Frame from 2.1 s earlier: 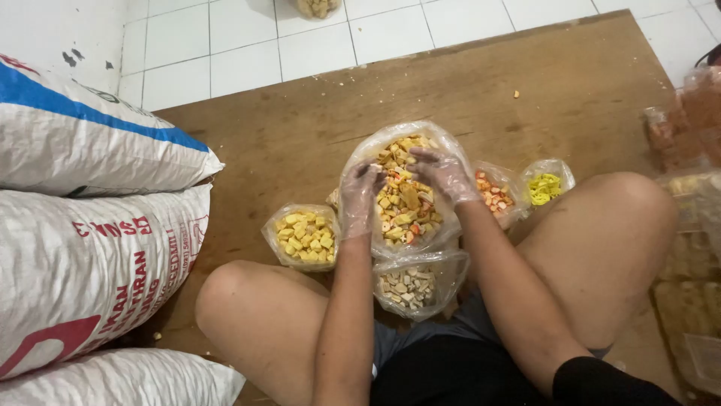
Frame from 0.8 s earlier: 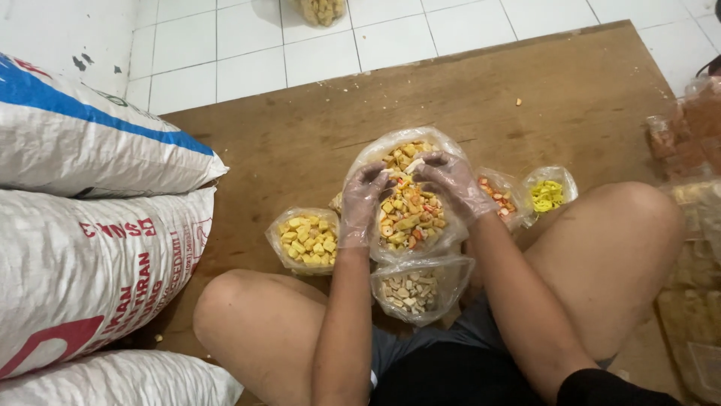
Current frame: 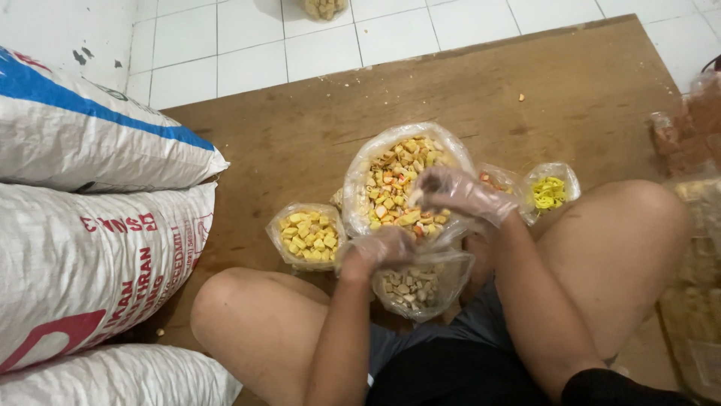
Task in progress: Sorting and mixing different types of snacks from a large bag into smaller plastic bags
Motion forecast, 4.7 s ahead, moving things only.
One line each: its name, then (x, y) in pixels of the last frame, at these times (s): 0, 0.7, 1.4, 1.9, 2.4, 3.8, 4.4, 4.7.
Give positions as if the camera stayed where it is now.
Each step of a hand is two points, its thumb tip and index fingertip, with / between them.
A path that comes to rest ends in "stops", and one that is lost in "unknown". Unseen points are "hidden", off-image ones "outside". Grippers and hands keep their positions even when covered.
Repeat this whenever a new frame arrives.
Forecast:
left hand: (402, 259)/(402, 260) (396, 217)/(390, 212) (403, 218)/(396, 195) (397, 198)/(397, 197) (409, 172)/(401, 170) (446, 256)/(434, 260) (402, 206)/(400, 205) (403, 210)/(395, 197)
right hand: (416, 203)/(416, 190) (421, 205)/(429, 193) (414, 172)/(416, 177) (406, 174)/(407, 160) (406, 172)/(405, 159) (431, 158)/(433, 156) (404, 275)/(398, 274) (401, 213)/(416, 196)

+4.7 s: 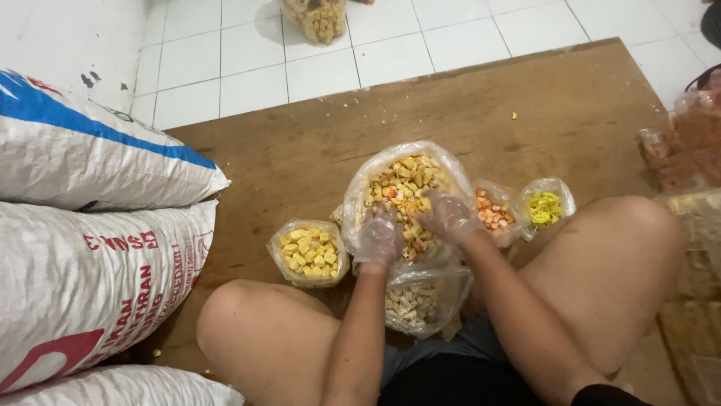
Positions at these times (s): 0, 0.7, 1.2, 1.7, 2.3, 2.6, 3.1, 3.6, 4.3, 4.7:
left hand: (402, 226)/(393, 214) (399, 228)/(389, 225) (368, 187)/(375, 181) (378, 192)/(374, 174) (380, 188)/(372, 174) (388, 188)/(380, 178) (394, 195)/(391, 187) (381, 186)/(382, 182) (306, 216)/(298, 226) (368, 197)/(363, 195)
right hand: (400, 229)/(415, 212) (408, 212)/(411, 207) (424, 180)/(410, 159) (417, 185)/(409, 166) (417, 180)/(406, 164) (413, 185)/(403, 168) (398, 196)/(398, 186) (402, 192)/(400, 178) (434, 177)/(434, 167) (380, 211)/(375, 198)

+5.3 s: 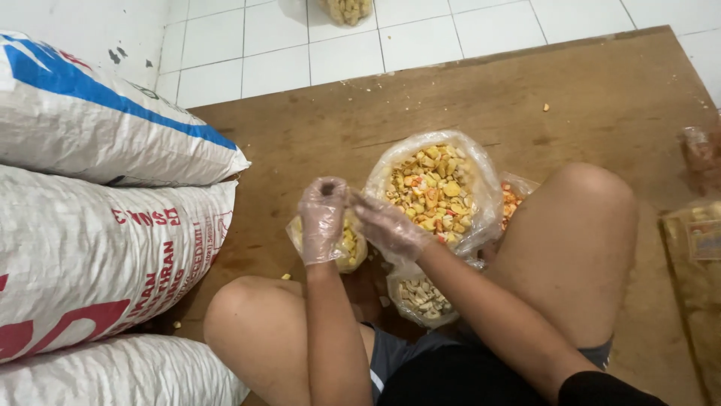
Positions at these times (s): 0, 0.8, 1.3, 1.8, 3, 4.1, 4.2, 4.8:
handful of pale yellow round crackers: hidden hidden hidden hidden (416, 192) (417, 188) (418, 187) (425, 178)
left hand: (344, 185)/(344, 180) (447, 186)/(443, 180) (444, 184)/(438, 185) (420, 217)/(411, 218) (425, 205)/(424, 196) (391, 180)/(393, 174) (391, 180)/(392, 172) (421, 179)/(411, 173)
right hand: (356, 206)/(350, 188) (449, 183)/(451, 176) (548, 178)/(574, 180) (438, 204)/(447, 186) (422, 201)/(420, 189) (442, 198)/(443, 188) (440, 196)/(441, 187) (437, 181)/(437, 170)

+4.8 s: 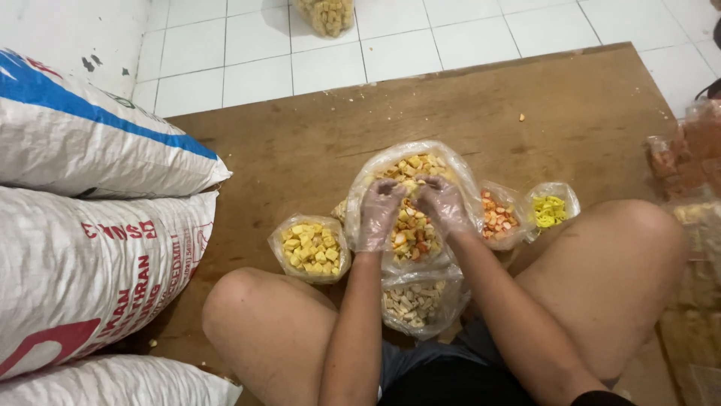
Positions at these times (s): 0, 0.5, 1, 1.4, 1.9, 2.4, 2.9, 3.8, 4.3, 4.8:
left hand: (404, 187)/(394, 181) (393, 193)/(395, 183) (388, 187)/(389, 174) (385, 184)/(386, 169) (392, 201)/(383, 171) (393, 200)/(386, 180) (404, 191)/(399, 187) (392, 186)/(389, 181) stops
right hand: (419, 189)/(420, 178) (416, 190)/(416, 180) (431, 180)/(433, 172) (434, 178)/(436, 169) (433, 177)/(435, 168) (433, 180)/(435, 171) (419, 180)/(420, 171) (417, 182)/(418, 174) (417, 187)/(415, 177) (412, 187)/(408, 179)

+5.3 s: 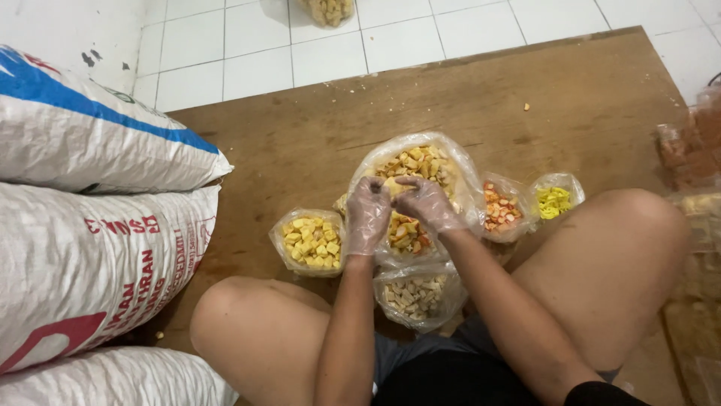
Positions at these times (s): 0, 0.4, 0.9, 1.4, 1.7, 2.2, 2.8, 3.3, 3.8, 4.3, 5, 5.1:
left hand: (388, 188)/(385, 185) (313, 225)/(307, 230) (356, 197)/(359, 200) (409, 206)/(404, 192) (407, 206)/(400, 197) (358, 197)/(361, 194) (309, 212)/(304, 216) (364, 191)/(364, 186) (405, 213)/(402, 212) (406, 219)/(408, 214) (397, 180)/(389, 168) (387, 180)/(383, 173)
right hand: (390, 199)/(391, 178) (350, 232)/(348, 220) (377, 204)/(375, 194) (408, 194)/(407, 184) (409, 198)/(407, 186) (422, 208)/(423, 194) (346, 222)/(341, 211) (373, 202)/(369, 192) (431, 208)/(433, 202) (427, 186)/(431, 171) (417, 173)/(422, 165) (417, 173)/(422, 165)

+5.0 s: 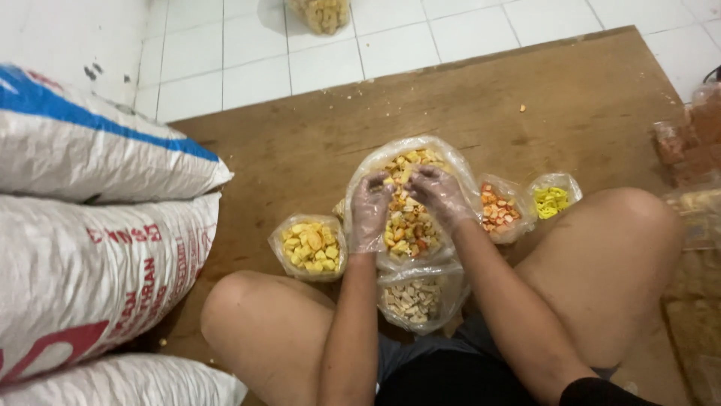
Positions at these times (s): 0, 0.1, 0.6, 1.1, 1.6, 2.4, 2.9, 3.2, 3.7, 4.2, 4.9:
left hand: (392, 186)/(385, 174) (382, 186)/(379, 180) (308, 238)/(311, 238) (342, 200)/(346, 197) (393, 207)/(388, 201) (400, 211)/(397, 213) (399, 211)/(397, 205) (384, 209)/(392, 194) (320, 239)/(323, 245) (312, 239)/(315, 248) (283, 235)/(288, 234)
right hand: (412, 178)/(417, 170) (412, 179)/(417, 171) (350, 226)/(350, 219) (368, 211)/(364, 204) (410, 219)/(409, 213) (411, 205)/(408, 199) (422, 198)/(424, 188) (413, 191)/(414, 178) (335, 238)/(328, 232) (324, 270)/(320, 244) (334, 264)/(341, 251)

